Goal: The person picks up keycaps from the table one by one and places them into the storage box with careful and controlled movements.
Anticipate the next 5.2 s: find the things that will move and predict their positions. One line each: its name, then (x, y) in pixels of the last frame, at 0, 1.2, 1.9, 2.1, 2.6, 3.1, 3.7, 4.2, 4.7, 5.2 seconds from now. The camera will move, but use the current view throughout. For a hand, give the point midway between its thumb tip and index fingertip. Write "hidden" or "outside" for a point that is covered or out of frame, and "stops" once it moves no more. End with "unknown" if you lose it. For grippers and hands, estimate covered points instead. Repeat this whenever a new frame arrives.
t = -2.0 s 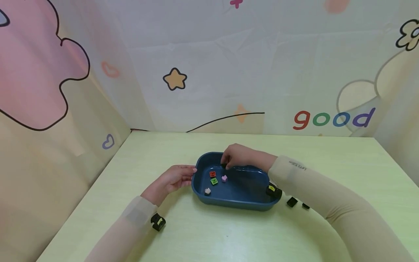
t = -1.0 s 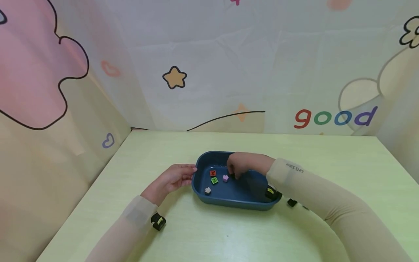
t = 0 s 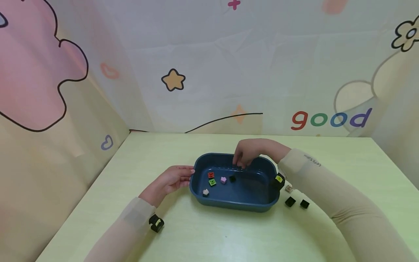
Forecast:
pink keycap: hidden (307, 189) (307, 189) (307, 189) (307, 189) (307, 189) (308, 188) (311, 178) (309, 168) (297, 153)
right hand: (237, 162) (293, 153) (308, 175) (307, 182) (306, 185) (303, 186) (304, 186) (307, 177) (304, 168) (293, 154)

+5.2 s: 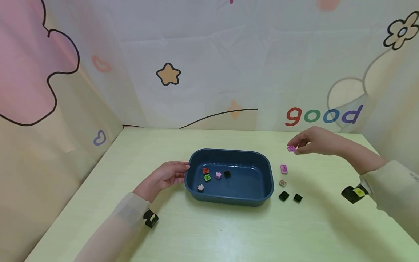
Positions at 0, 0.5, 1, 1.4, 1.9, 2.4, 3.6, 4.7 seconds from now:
pink keycap: (291, 148) (276, 142) (251, 140) (233, 145) (216, 163) (213, 174) (214, 186) (213, 186)
right hand: (287, 150) (272, 143) (250, 142) (234, 145) (218, 161) (214, 172) (215, 182) (212, 175)

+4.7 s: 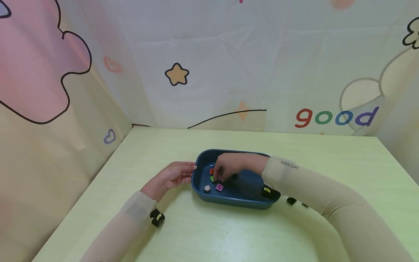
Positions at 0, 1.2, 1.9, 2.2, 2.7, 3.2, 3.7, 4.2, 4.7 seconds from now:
right hand: (219, 176) (262, 143) (295, 157) (300, 166) (306, 179) (306, 193) (305, 196) stops

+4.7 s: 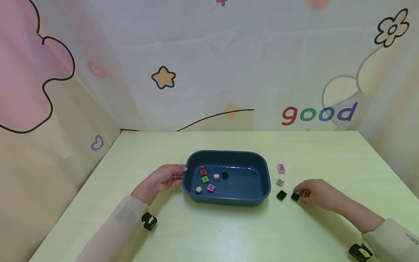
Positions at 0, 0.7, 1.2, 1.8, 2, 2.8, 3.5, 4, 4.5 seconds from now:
black keycap: (295, 196) (295, 196) (298, 191) (300, 183) (298, 181) (291, 161) (273, 149) (257, 141) (241, 142)
right hand: (293, 192) (291, 192) (294, 187) (295, 181) (294, 179) (287, 162) (270, 150) (256, 142) (240, 143)

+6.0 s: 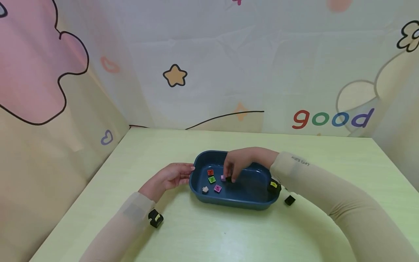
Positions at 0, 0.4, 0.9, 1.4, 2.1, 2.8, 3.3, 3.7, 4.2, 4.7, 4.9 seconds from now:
black keycap: (228, 179) (229, 183) (229, 187) stops
right hand: (230, 177) (229, 181) (228, 184) (229, 183) (233, 170) (244, 154) (266, 156) (279, 158) (288, 170) (290, 178) (289, 181)

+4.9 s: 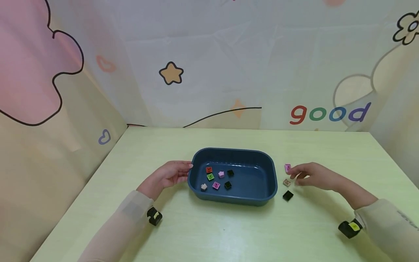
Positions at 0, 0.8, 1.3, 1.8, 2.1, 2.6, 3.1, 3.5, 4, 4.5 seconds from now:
beige keycap: (287, 183) (287, 182) (287, 182) (288, 166) (286, 158) (267, 148) (242, 144) (228, 145) (223, 149) (219, 158)
right hand: (287, 176) (284, 179) (284, 180) (285, 166) (283, 158) (265, 149) (243, 145) (229, 145) (224, 148) (221, 155)

